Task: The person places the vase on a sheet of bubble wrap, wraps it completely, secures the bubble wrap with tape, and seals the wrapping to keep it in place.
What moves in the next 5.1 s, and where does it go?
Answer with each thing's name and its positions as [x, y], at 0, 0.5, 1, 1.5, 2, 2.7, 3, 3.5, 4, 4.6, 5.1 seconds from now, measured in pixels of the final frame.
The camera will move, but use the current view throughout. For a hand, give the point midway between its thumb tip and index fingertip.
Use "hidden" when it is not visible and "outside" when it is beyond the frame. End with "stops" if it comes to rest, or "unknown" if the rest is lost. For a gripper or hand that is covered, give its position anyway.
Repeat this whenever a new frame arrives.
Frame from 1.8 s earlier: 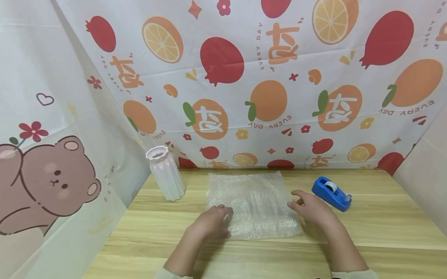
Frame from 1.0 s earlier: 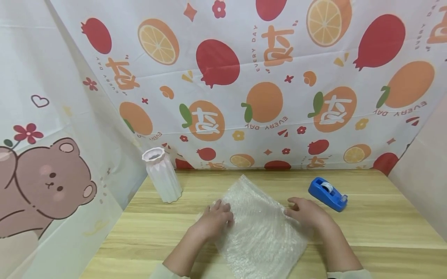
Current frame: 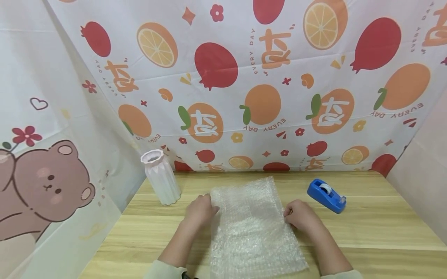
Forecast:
clear bubble wrap sheet: [251, 228] [253, 214] [251, 210] stops
white ribbed vase: [161, 178] [161, 178] [161, 178] [161, 178] [161, 179] [163, 180] [165, 180] [187, 181] [211, 187] [235, 192] [248, 193]
left hand: [203, 208] [203, 218] [200, 213] [185, 186] [133, 154] [145, 158] [142, 159] [151, 164] [175, 174] [199, 176] [212, 185]
right hand: [275, 221] [277, 214] [274, 211] [273, 209] [273, 208] [274, 208] [274, 208] [274, 207] [270, 201] [251, 189] [260, 187]

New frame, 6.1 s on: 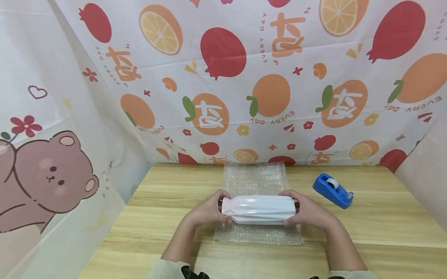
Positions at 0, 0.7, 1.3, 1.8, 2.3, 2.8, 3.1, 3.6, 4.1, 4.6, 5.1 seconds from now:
clear bubble wrap sheet: [257, 203] [257, 203] [257, 203] [257, 203] [258, 204] [258, 198] [258, 197] stops
left hand: [219, 213] [220, 214] [243, 214] [243, 214] [242, 213] [247, 219] [244, 214] [244, 212] [244, 208] [249, 203] [252, 195]
right hand: [270, 209] [270, 212] [269, 210] [290, 241] [289, 248] [289, 231] [287, 226] [256, 210] [249, 207] [249, 205] [249, 199]

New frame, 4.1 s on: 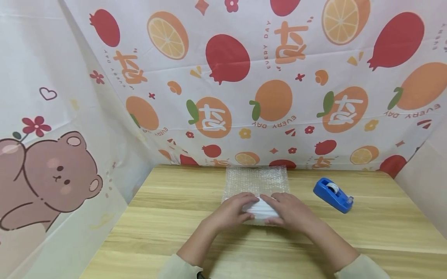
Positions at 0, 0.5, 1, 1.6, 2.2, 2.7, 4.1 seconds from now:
clear bubble wrap sheet: [258, 196] [257, 196] [259, 196] [258, 198] [258, 203] stops
left hand: [245, 210] [250, 205] [253, 197] [250, 199] [248, 203] [248, 199] [245, 197]
right hand: [251, 209] [251, 207] [250, 201] [252, 202] stops

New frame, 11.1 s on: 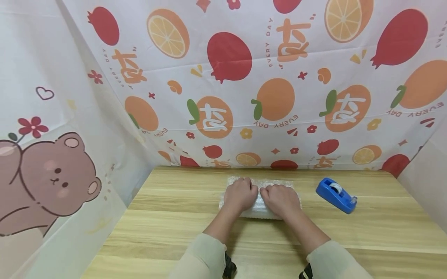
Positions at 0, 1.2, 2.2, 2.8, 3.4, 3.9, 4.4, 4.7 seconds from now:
clear bubble wrap sheet: [260, 199] [260, 198] [259, 200] [261, 205] [261, 207] stops
left hand: [240, 188] [240, 192] [240, 192] [241, 194] [242, 197] stops

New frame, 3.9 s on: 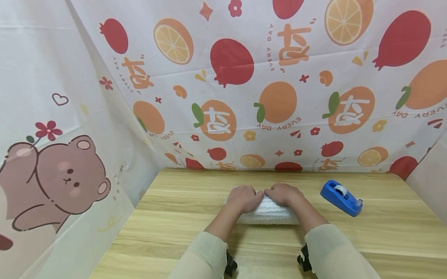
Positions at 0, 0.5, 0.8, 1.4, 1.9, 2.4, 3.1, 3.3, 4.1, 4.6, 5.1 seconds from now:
left hand: [246, 198] [246, 199] [246, 201] [247, 201] [248, 200] [247, 201] [247, 199] [248, 198] [255, 219] [255, 223] [257, 210]

